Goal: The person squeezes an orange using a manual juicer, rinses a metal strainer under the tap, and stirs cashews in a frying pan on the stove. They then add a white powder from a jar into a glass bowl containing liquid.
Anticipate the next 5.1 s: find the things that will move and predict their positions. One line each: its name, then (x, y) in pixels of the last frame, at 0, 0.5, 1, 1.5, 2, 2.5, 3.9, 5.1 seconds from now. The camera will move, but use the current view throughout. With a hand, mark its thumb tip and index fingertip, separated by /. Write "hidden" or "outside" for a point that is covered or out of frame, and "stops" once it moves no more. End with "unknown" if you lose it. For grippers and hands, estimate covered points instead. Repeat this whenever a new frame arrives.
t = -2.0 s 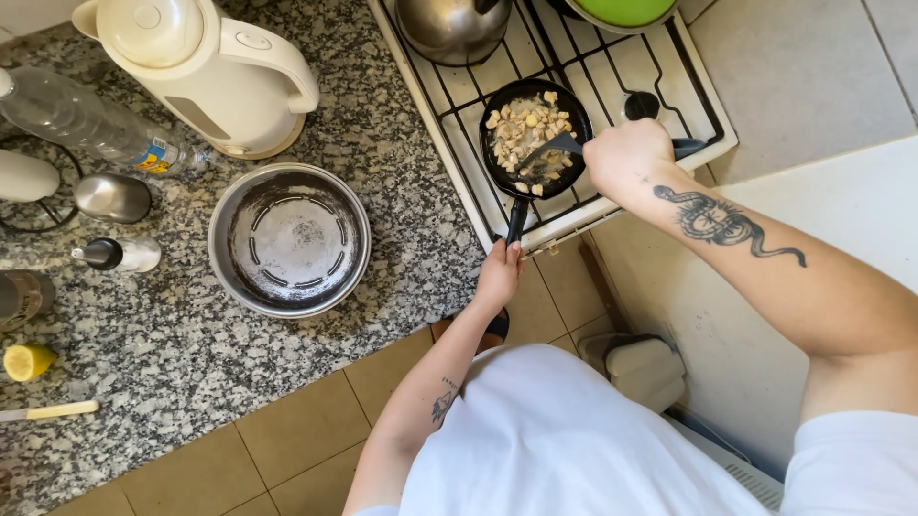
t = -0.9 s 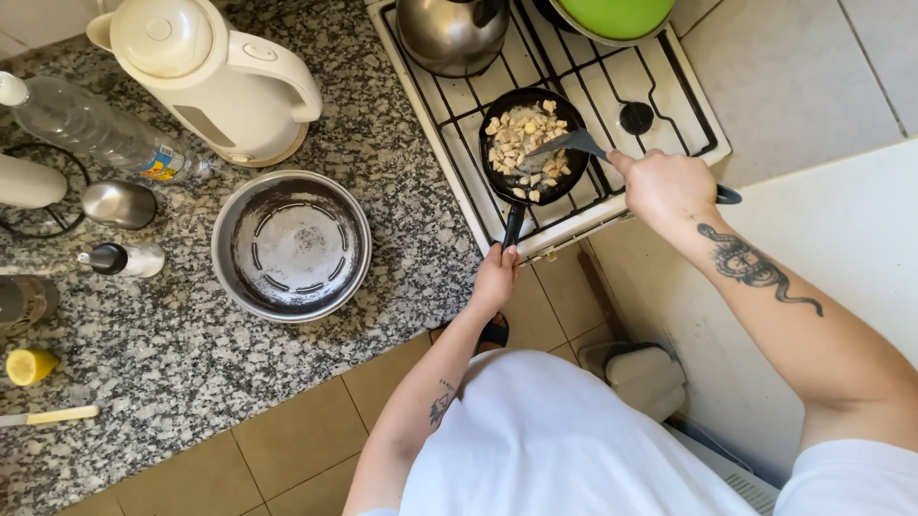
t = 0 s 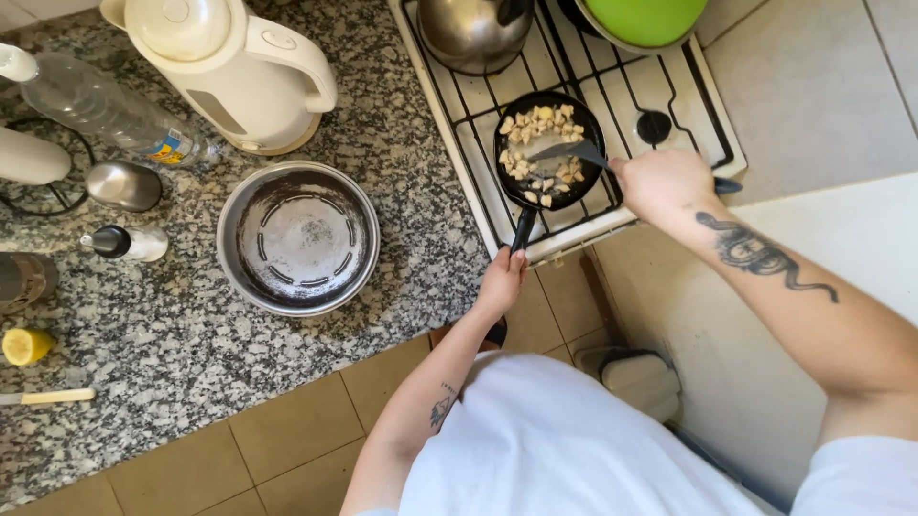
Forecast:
black frying pan: (549, 151) (552, 152) (553, 150) (554, 154) (543, 167) (550, 139) (549, 156) (536, 180)
dark slotted spatula: (605, 163) (601, 127) (593, 148) (620, 164) (656, 139) (661, 181) (628, 120) (661, 160)
left hand: (519, 251)/(524, 268) (519, 251)/(522, 268) (518, 251)/(522, 266) (518, 252)/(524, 267) (512, 266)/(513, 286) (524, 242)/(524, 263) (511, 253)/(515, 270) (503, 282)/(507, 299)
right hand: (626, 179)/(617, 181) (615, 142)/(598, 129) (612, 164)/(597, 153) (645, 178)/(626, 167) (687, 164)/(661, 141) (688, 203)/(663, 182) (651, 125)/(628, 112) (679, 178)/(659, 159)

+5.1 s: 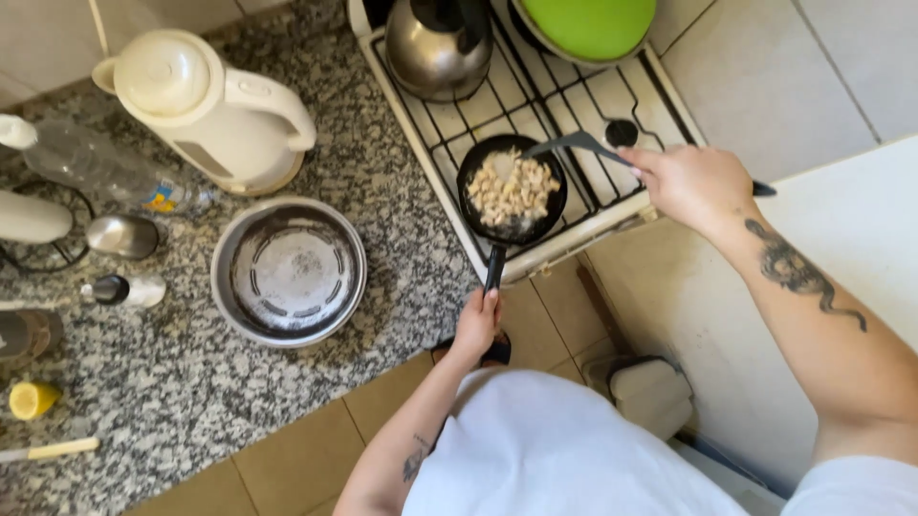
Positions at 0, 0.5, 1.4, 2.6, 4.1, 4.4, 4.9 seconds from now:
black frying pan: (512, 189) (527, 169) (497, 252) hidden hidden hidden hidden
dark slotted spatula: (620, 159) (642, 178) (366, 260) hidden hidden hidden hidden
left hand: (493, 291)/(499, 307) (525, 268)/(510, 262) unknown
right hand: (642, 175)/(623, 160) (661, 209)/(651, 189) (373, 342)/(355, 317) outside outside outside outside

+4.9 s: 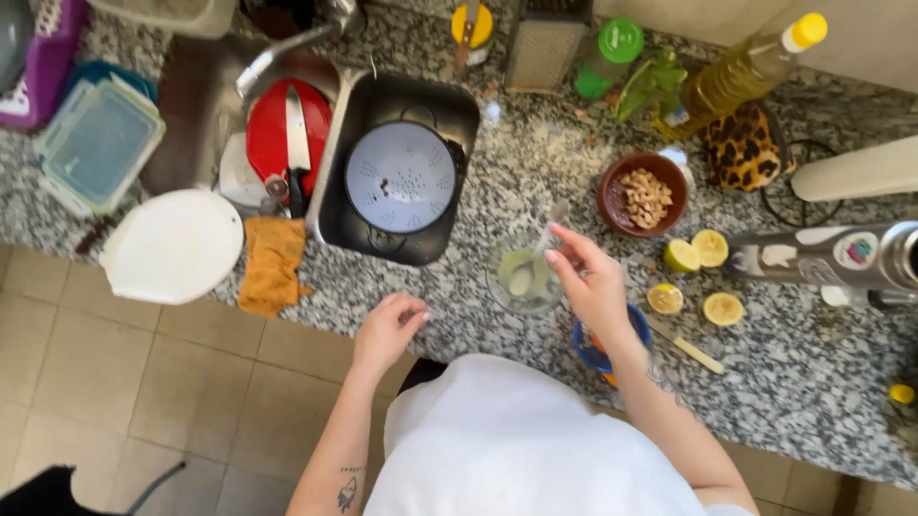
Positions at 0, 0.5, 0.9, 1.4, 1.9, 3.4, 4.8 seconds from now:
butter knife with brown wooden handle: (468, 32) (456, 1) (521, 125) (528, 159) (581, 235) (501, 306) (549, 379)
small clear glass jar: (475, 49) (475, 49) (468, 52) (489, 213) (515, 248) (521, 222) (533, 256)
yellow jar lid: (472, 23) (472, 23) (473, 33) (479, 186) (494, 187) hidden hidden
left hand: (427, 316)/(424, 308) (397, 111)/(389, 94) (472, 45)/outside (475, 190)/(494, 160) (491, 176)/(511, 182) (527, 279)/(530, 216) (550, 323)/(553, 276)
right hand: (545, 252)/(549, 223) (448, 45)/(441, 57) (488, 160)/(485, 169) (448, 212)/(500, 201) (483, 268)/(537, 260) (512, 309)/(524, 290) (548, 364)/(555, 345)

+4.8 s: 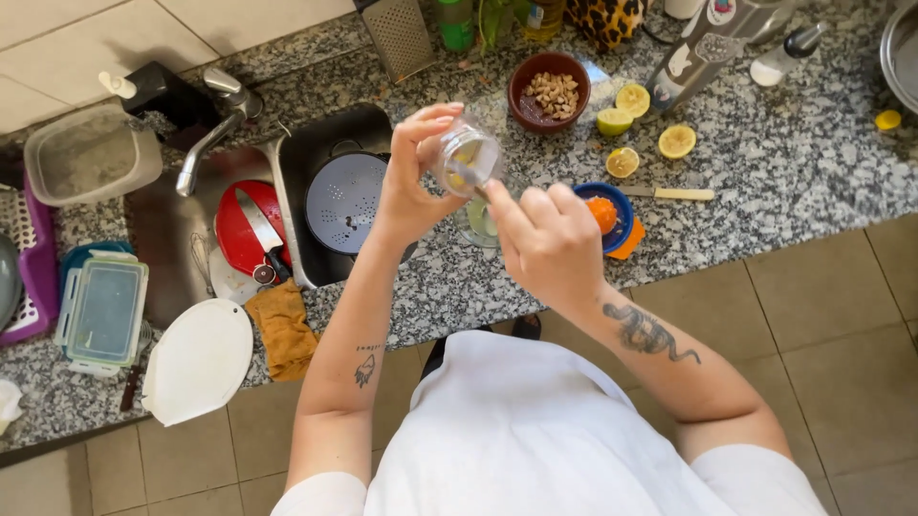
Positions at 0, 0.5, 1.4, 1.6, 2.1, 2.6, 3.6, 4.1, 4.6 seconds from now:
butter knife with brown wooden handle: (480, 188) (488, 188) (480, 187) (487, 173) (477, 179) (479, 161) (479, 170) (473, 163) (477, 174)
left hand: (486, 179)/(450, 124) (483, 191)/(456, 139) (479, 178)/(450, 126) (480, 177)/(452, 123) (472, 178)/(452, 124) (456, 179)/(454, 124) (447, 179)/(453, 131) (449, 190)/(461, 142) (448, 183)/(460, 149)
right hand: (497, 204)/(494, 186) (515, 200)/(496, 182) (498, 200)/(493, 181) (500, 188)/(499, 170) (500, 187)/(489, 172) (508, 179)/(489, 160) (504, 178)/(487, 168) (501, 176)/(484, 162) (492, 177)/(484, 170)

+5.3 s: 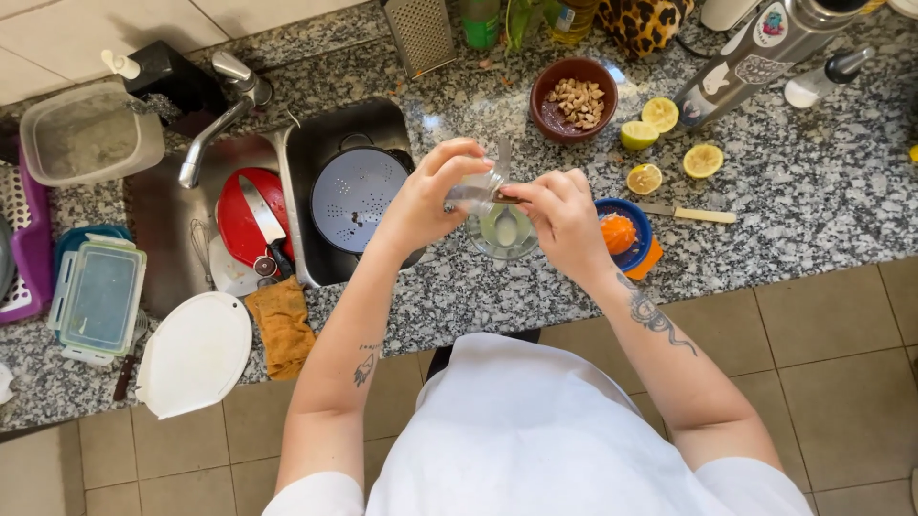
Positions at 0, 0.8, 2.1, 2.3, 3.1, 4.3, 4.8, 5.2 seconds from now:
butter knife with brown wooden handle: (496, 195) (511, 197) (514, 200) (516, 195) (522, 187) (528, 217) stops
small clear glass jar: (472, 188) (483, 193) (487, 200) (487, 196) (484, 194) (498, 210) stops
left hand: (465, 200)/(490, 170) (475, 212)/(505, 173) (478, 217)/(508, 179) (479, 214)/(506, 176) (474, 213)/(505, 177) (470, 218)/(511, 198) (474, 222)/(517, 201) (471, 221)/(518, 202)
right hand: (523, 200)/(506, 191) (531, 207)/(520, 198) (531, 207)/(525, 197) (534, 204)/(530, 193) (537, 201)/(533, 192) (534, 223)/(533, 213) stops

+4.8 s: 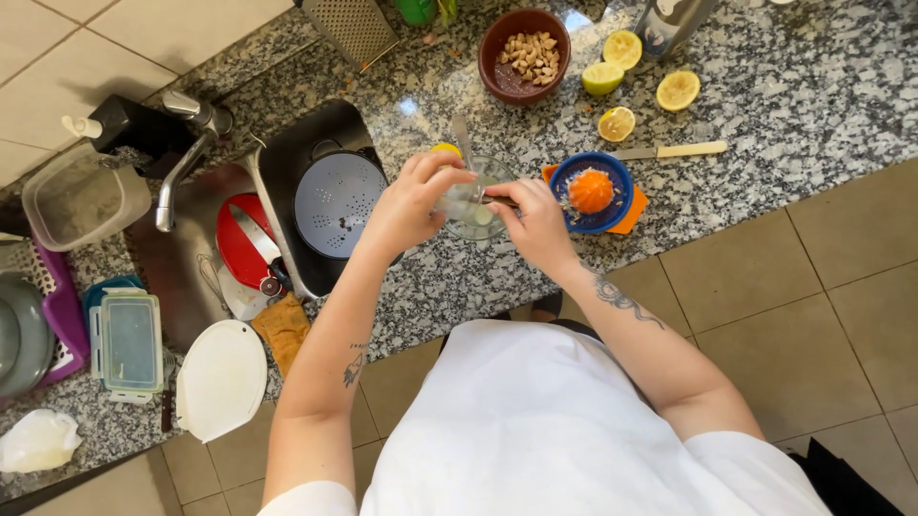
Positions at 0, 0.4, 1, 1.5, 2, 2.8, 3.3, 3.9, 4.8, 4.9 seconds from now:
butter knife with brown wooden handle: (485, 198) (486, 195) (497, 186) (495, 196) (493, 194) (501, 199) (507, 189) (503, 187) (505, 190) (502, 198)
left hand: (435, 210)/(469, 181) (432, 209)/(470, 181) (438, 207)/(479, 180) (436, 206)/(481, 183) (433, 203)/(480, 183) (438, 202)/(486, 185) (441, 193)/(488, 189) stops
right hand: (492, 200)/(488, 191) (493, 199)/(488, 191) (511, 192)/(503, 185) (512, 197)/(505, 193) (511, 200)/(508, 193) (519, 196)/(513, 194) stops

